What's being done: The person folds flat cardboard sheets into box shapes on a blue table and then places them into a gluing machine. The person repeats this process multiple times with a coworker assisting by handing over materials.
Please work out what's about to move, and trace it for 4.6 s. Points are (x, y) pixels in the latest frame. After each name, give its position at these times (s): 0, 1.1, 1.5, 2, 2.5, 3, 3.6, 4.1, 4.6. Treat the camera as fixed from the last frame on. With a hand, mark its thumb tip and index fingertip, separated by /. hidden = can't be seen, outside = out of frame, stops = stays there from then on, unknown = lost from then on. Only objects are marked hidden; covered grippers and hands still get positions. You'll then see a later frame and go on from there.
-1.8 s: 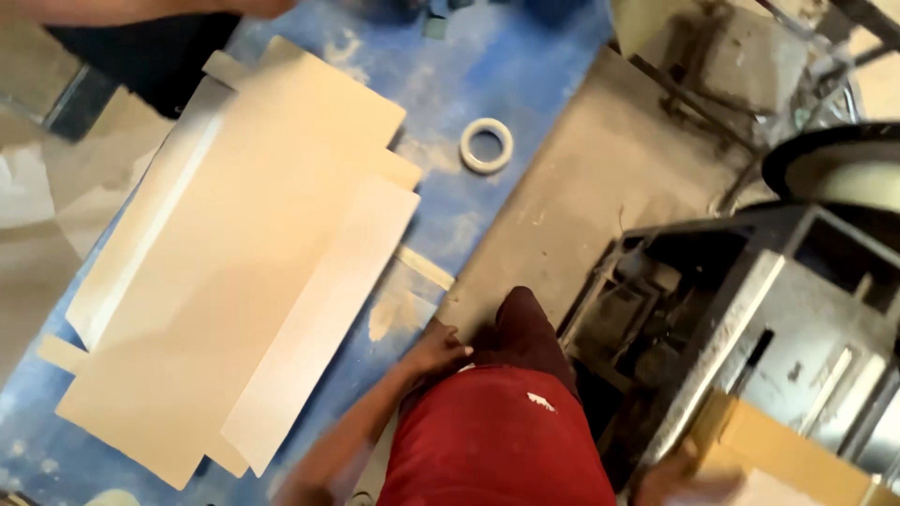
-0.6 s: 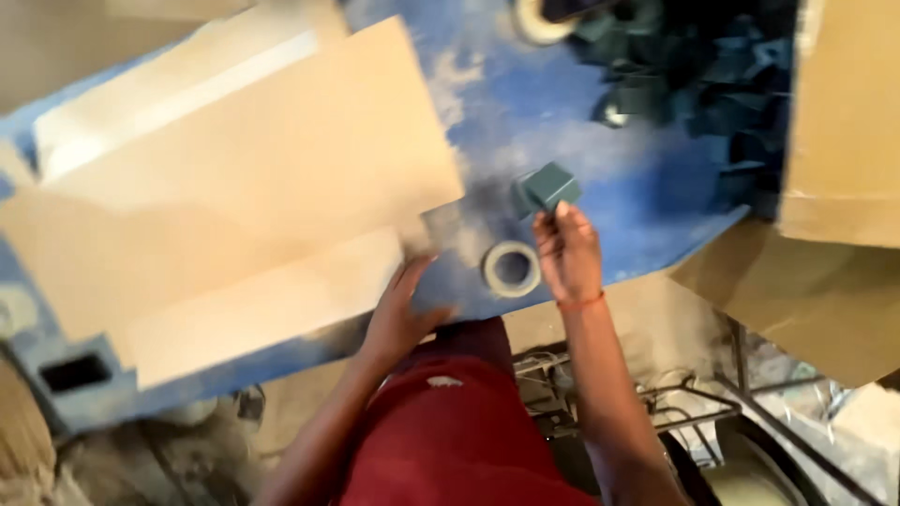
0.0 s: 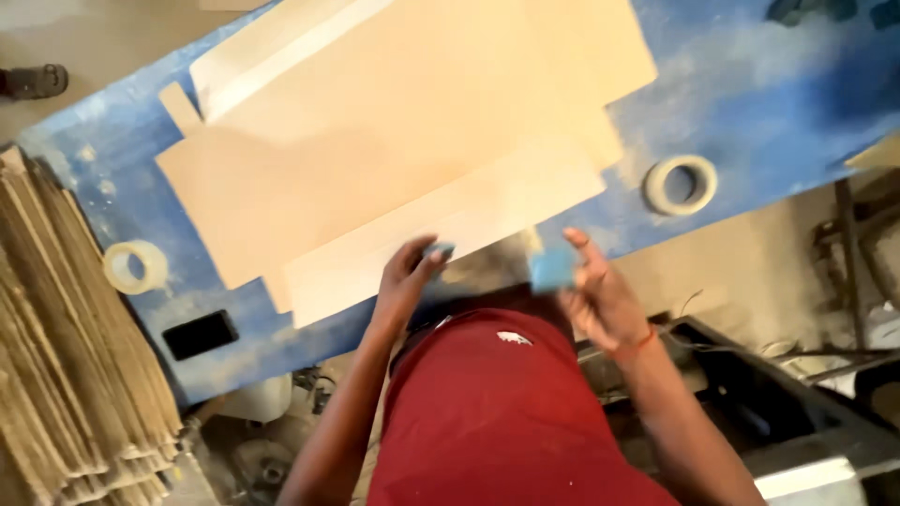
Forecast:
teal plastic corner protector: (439, 253) (377, 297) (374, 294) (371, 294) (375, 294) (363, 305) (301, 245) (298, 238) (293, 232)
teal plastic corner protector: (553, 267) (568, 214) (580, 217) (590, 216) (591, 218) (616, 173) (610, 167) (611, 161) (612, 150)
left hand: (440, 257)/(437, 240) (363, 295)/(372, 283) (360, 295)/(368, 285) (359, 293)/(369, 284) (363, 291)/(375, 285) (350, 305)/(361, 294) (295, 248)/(295, 240) (290, 240)/(294, 232) (286, 234)/(289, 226)
right hand: (588, 267)/(563, 233) (565, 225)/(575, 216) (579, 228)/(583, 216) (589, 227)/(591, 217) (590, 227)/(589, 220) (606, 184)/(634, 172) (615, 167)/(605, 164) (621, 169)/(613, 155) (620, 154)/(618, 150)

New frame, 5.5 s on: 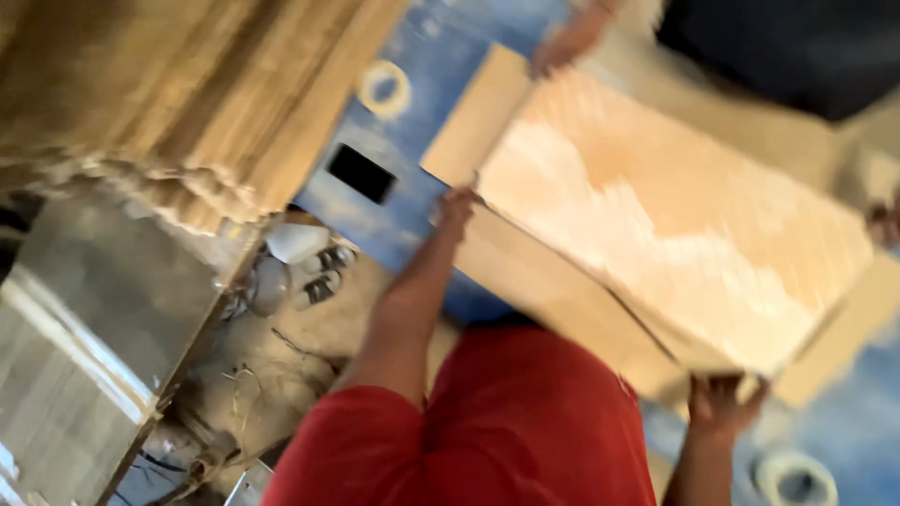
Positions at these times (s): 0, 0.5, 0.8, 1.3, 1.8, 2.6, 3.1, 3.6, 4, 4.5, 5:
yellow cardboard box sheet: (661, 232) (647, 243) (622, 215) (608, 191) (614, 158) (629, 207) (647, 242) (627, 438) outside outside outside
stack of beige tiles: (668, 218) (668, 218) (668, 218) (668, 218) (668, 218) (625, 210) (643, 240) (623, 431) outside outside outside
left hand: (464, 192)/(472, 191) (470, 206)/(424, 202) (464, 188)/(444, 179) (450, 183)/(442, 169) (514, 163)/(459, 133) (517, 119)/(506, 114) (588, 78)/(575, 94) (695, 293)/(678, 291) outside/(674, 504) outside outside

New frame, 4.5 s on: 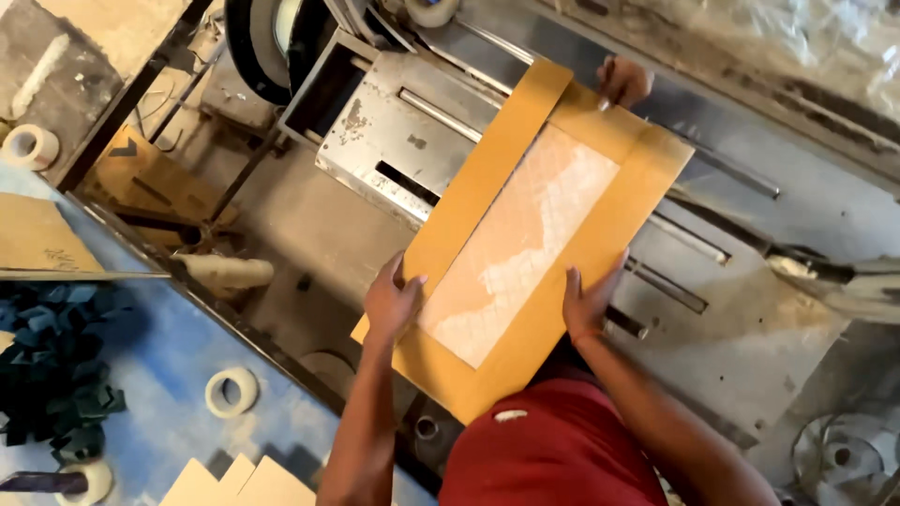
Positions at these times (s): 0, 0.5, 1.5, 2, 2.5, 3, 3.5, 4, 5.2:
yellow cardboard box sheet: (520, 242) (522, 266) (437, 272) (527, 282) (619, 224) (603, 155) hidden hidden hidden
stack of beige tiles: (520, 245) (525, 270) (438, 271) (540, 303) (620, 225) (591, 159) hidden hidden hidden
left hand: (418, 285)/(395, 259) (435, 298)/(410, 267) (320, 336)/(328, 320) (414, 337)/(406, 320) (518, 311)/(516, 305) (411, 369)/(408, 371) (263, 359)/(276, 353) (259, 377)/(275, 381) (165, 378)/(156, 394)
right hand: (568, 271)/(622, 254) (573, 279)/(624, 264) (501, 277)/(552, 263) (526, 384)/(576, 379) (644, 301)/(692, 283) (593, 207)/(623, 182) (220, 300)/(219, 297) (146, 279)/(124, 273) (112, 341)/(118, 342)

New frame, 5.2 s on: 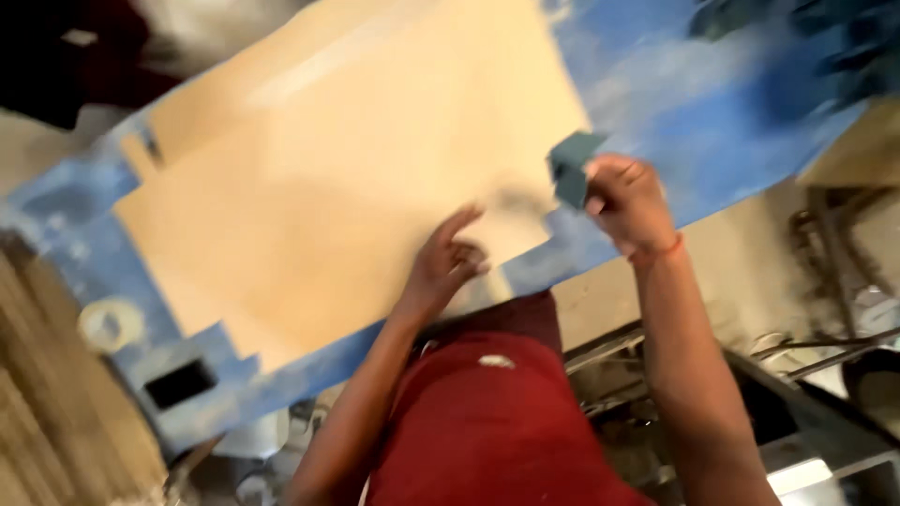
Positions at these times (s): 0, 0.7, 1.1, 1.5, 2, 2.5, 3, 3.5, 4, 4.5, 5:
yellow cardboard box sheet: (359, 169) (359, 169) (359, 169) (359, 169) (359, 169) (359, 169) (359, 169) (354, 177) (364, 176) (369, 162) (343, 197)
teal plastic corner protector: (461, 256) (337, 364) (333, 350) (272, 361) (237, 320) (242, 322) (233, 312) (240, 309) (240, 309) hidden hidden
teal plastic corner protector: (572, 166) (407, 437) (388, 466) (446, 333) (509, 189) (506, 213) (521, 202) (526, 203) (526, 203) hidden hidden
left hand: (482, 270)/(471, 215) (342, 368)/(345, 344) (326, 356)/(338, 344) (261, 362)/(272, 348) (235, 320)/(234, 316) (238, 320)/(235, 314) (229, 317)/(229, 314) (236, 315)/(224, 312) (242, 307)/(241, 303) (250, 297)/(238, 289) (284, 276)/(227, 307)
right hand: (591, 167)/(584, 177) (418, 447)/(392, 417) (408, 490)/(384, 447) (449, 344)/(449, 312) (511, 193)/(514, 193) (510, 208)/(512, 201) (522, 208)/(556, 203) (520, 203)/(535, 208) (532, 228)/(534, 204) (520, 217)/(533, 194) (510, 231)/(498, 220)

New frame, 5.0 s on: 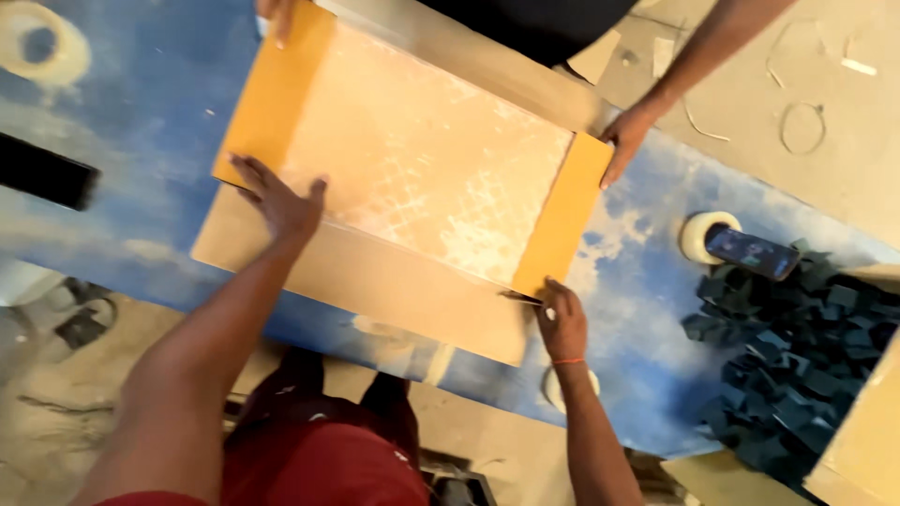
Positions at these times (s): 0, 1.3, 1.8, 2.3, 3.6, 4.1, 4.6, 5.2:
yellow cardboard box sheet: (415, 162) (438, 264) (487, 307) (578, 472) outside outside outside outside
stack of beige tiles: (419, 157) (436, 261) (475, 295) (566, 447) outside outside outside outside
left hand: (324, 181)/(241, 158) (282, 126)/(284, 141) (368, 130)/(376, 126) (596, 245)/(592, 242) (601, 456)/(640, 482) (619, 419)/(664, 403) (590, 485)/(602, 439) (507, 407)/(501, 390)
right hand: (538, 306)/(543, 292) (552, 340)/(592, 312) (543, 398)/(575, 380) outside (499, 505)/outside outside outside outside

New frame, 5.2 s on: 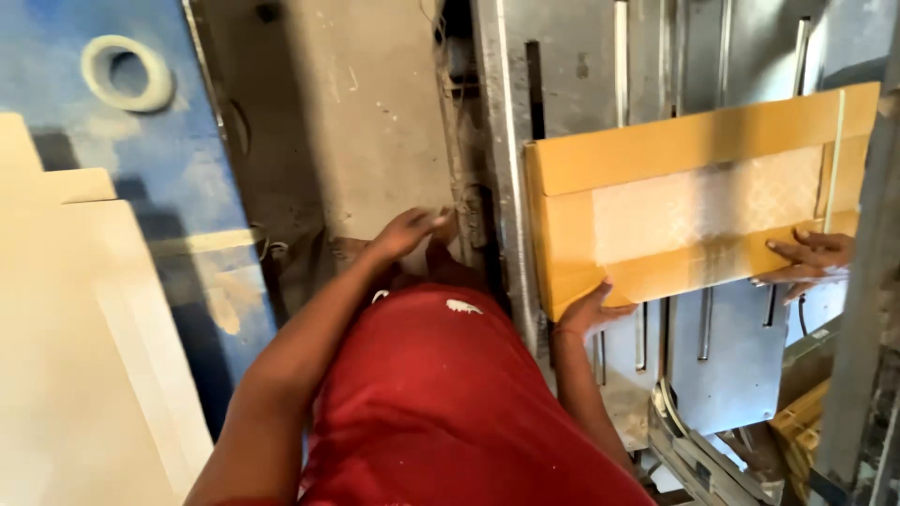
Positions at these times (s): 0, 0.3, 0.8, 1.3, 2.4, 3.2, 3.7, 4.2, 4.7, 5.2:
yellow cardboard box sheet: (703, 204) (663, 247) (504, 116) hidden hidden hidden hidden hidden hidden hidden
stack of beige tiles: (703, 204) (664, 252) hidden hidden hidden hidden hidden hidden hidden hidden
teal plastic corner protector: hidden hidden hidden hidden outside (86, 185) (103, 178) (123, 169) (79, 165) (79, 160)
teal plastic corner protector: hidden hidden hidden hidden outside (129, 72) outside outside stops
left hand: (441, 221)/(431, 214) (298, 209)/(292, 201) (235, 23)/(246, 31) outside outside (51, 188)/(74, 174) (69, 181)/(93, 168) (94, 178)/(108, 157) (59, 171)/(82, 164) (60, 166)/(80, 159)
right hand: (611, 277)/(641, 299) (585, 297)/(604, 321) outside outside outside (70, 54)/(102, 60) outside outside outside outside

